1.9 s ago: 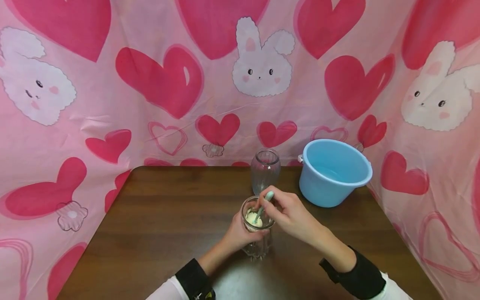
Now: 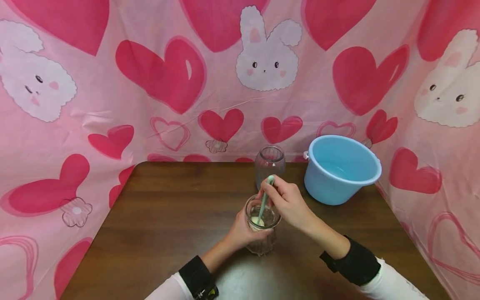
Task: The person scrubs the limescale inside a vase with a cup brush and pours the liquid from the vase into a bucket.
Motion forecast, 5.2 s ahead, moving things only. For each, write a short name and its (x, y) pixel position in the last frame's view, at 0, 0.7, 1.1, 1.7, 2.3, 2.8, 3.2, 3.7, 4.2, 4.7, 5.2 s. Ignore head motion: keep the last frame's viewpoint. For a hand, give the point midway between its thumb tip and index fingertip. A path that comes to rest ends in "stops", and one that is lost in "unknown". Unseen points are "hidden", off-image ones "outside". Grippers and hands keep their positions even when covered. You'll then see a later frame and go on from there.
sponge cup brush with green handle: (263, 208) (262, 208) (271, 196) (266, 208) (265, 216) (269, 209) (271, 211) (270, 216) (272, 207) (267, 211) (266, 210)
right hand: (259, 189) (258, 193) (270, 177) (262, 194) (258, 204) (264, 196) (268, 197) (264, 205) (269, 193) (262, 201) (262, 201)

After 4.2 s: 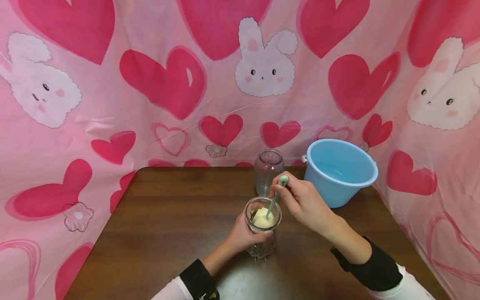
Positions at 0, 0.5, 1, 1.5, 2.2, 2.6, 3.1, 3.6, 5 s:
sponge cup brush with green handle: (271, 208) (266, 213) (265, 211) (266, 210) (264, 212) (261, 217) (266, 215) (273, 205) (270, 198)
right hand: (268, 194) (262, 202) (262, 203) (263, 203) (262, 204) (260, 210) (267, 205) (279, 188) (266, 185)

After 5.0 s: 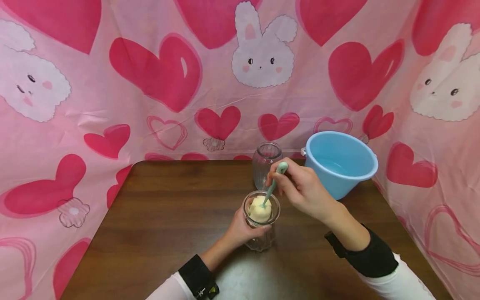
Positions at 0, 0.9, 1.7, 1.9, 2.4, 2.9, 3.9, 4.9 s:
sponge cup brush with green handle: (268, 195) (265, 201) (267, 202) (269, 196) (264, 203) (261, 205) (267, 196) (260, 208)
right hand: (264, 181) (261, 187) (264, 190) (267, 184) (263, 189) (262, 188) (267, 176) (256, 192)

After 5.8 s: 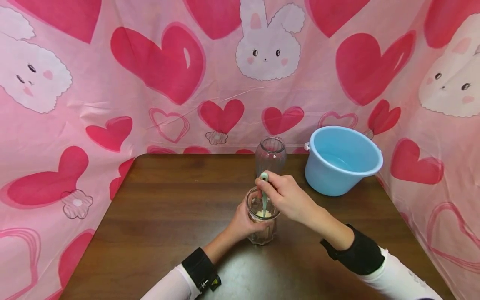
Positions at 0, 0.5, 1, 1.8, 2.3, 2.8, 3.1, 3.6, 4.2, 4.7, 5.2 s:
sponge cup brush with green handle: (265, 203) (267, 202) (268, 201) (268, 202) (268, 202) (263, 209) (269, 202) (269, 203) (270, 201) (270, 195) (272, 195)
right hand: (257, 188) (258, 189) (261, 188) (262, 191) (263, 195) (258, 203) (267, 197) (271, 193) (269, 191) (270, 182) (272, 182)

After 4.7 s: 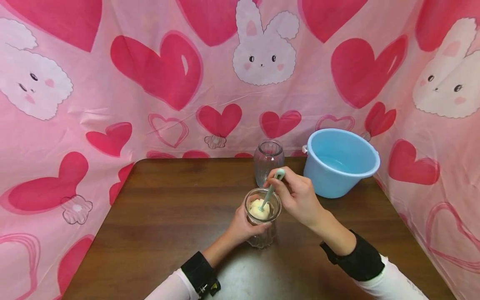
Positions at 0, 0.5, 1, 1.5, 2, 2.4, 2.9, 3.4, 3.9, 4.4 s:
sponge cup brush with green handle: (267, 197) (268, 196) (272, 192) (274, 197) (264, 207) (266, 202) (285, 189) (332, 184) (336, 230) (334, 251)
right hand: (267, 184) (269, 184) (276, 180) (280, 189) (264, 201) (268, 195) (296, 168) (346, 161) (311, 202) (306, 221)

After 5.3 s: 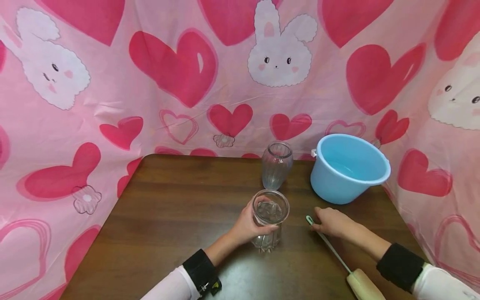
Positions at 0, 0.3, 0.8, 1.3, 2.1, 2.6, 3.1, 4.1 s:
clear glass vase with ribbon: (268, 222) (267, 221) (266, 220) (269, 223) (369, 213) (371, 212) (377, 216) (373, 214)
left hand: (270, 215) (267, 214) (229, 207) (215, 206) (216, 206) unknown

